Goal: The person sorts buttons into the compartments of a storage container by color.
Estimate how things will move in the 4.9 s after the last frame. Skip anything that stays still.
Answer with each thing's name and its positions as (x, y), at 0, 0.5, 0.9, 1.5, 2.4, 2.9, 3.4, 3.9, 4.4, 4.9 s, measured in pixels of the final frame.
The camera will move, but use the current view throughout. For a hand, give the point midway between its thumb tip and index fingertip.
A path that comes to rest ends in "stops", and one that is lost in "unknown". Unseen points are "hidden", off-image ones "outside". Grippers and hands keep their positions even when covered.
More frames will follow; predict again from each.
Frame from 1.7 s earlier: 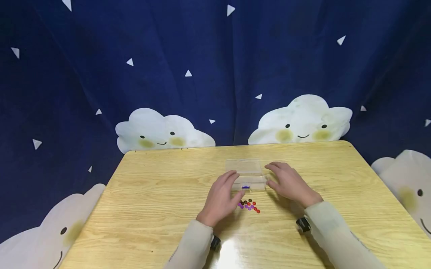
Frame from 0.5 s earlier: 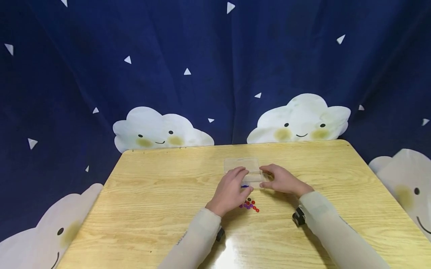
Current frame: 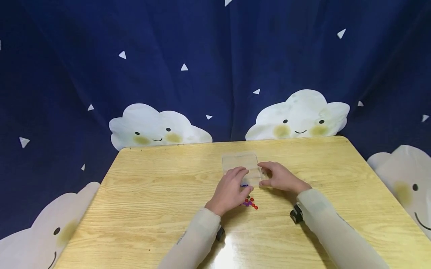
left hand: (252, 178) (252, 180) (247, 184) (239, 194) (238, 199) (240, 200) (240, 197) stops

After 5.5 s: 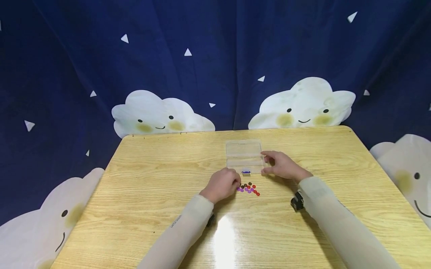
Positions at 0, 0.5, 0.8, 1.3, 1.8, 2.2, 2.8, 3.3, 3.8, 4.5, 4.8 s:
dark brown button: hidden (240, 181) (240, 177) (242, 171) (240, 163) (246, 161) (252, 162) (253, 164) stops
left hand: (241, 184) (242, 181) (242, 177) (243, 171) (242, 164) (248, 161) (254, 161) stops

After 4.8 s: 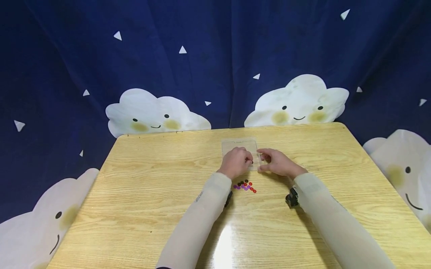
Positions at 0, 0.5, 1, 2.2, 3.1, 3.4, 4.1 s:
left hand: (253, 161) (251, 161) (248, 170) (242, 183) stops

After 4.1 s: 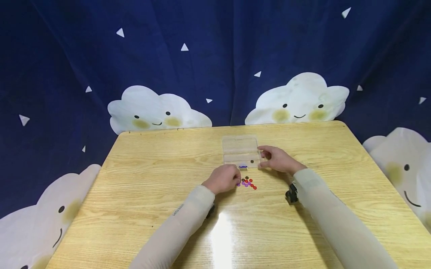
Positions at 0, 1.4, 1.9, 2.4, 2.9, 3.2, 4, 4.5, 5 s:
dark brown button: hidden (240, 164) (242, 160) (245, 157) (248, 157) (250, 157) hidden hidden hidden
left hand: (241, 183) (241, 164) (243, 160) (246, 157) (250, 156) (252, 157) stops

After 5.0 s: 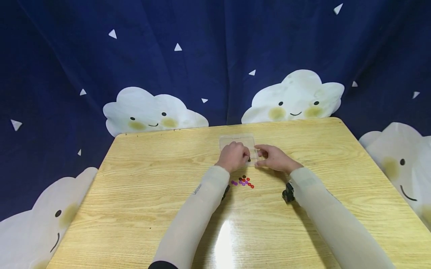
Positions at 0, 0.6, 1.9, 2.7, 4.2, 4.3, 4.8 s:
left hand: (250, 157) (249, 157) (249, 158) (243, 175) stops

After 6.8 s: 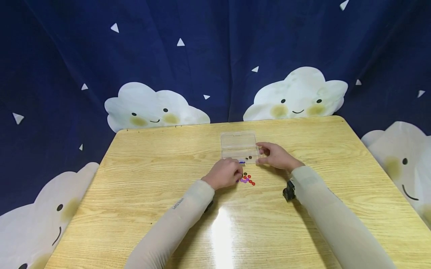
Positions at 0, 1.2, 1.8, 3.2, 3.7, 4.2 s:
left hand: (243, 175) (244, 164) (246, 155) (253, 154) stops

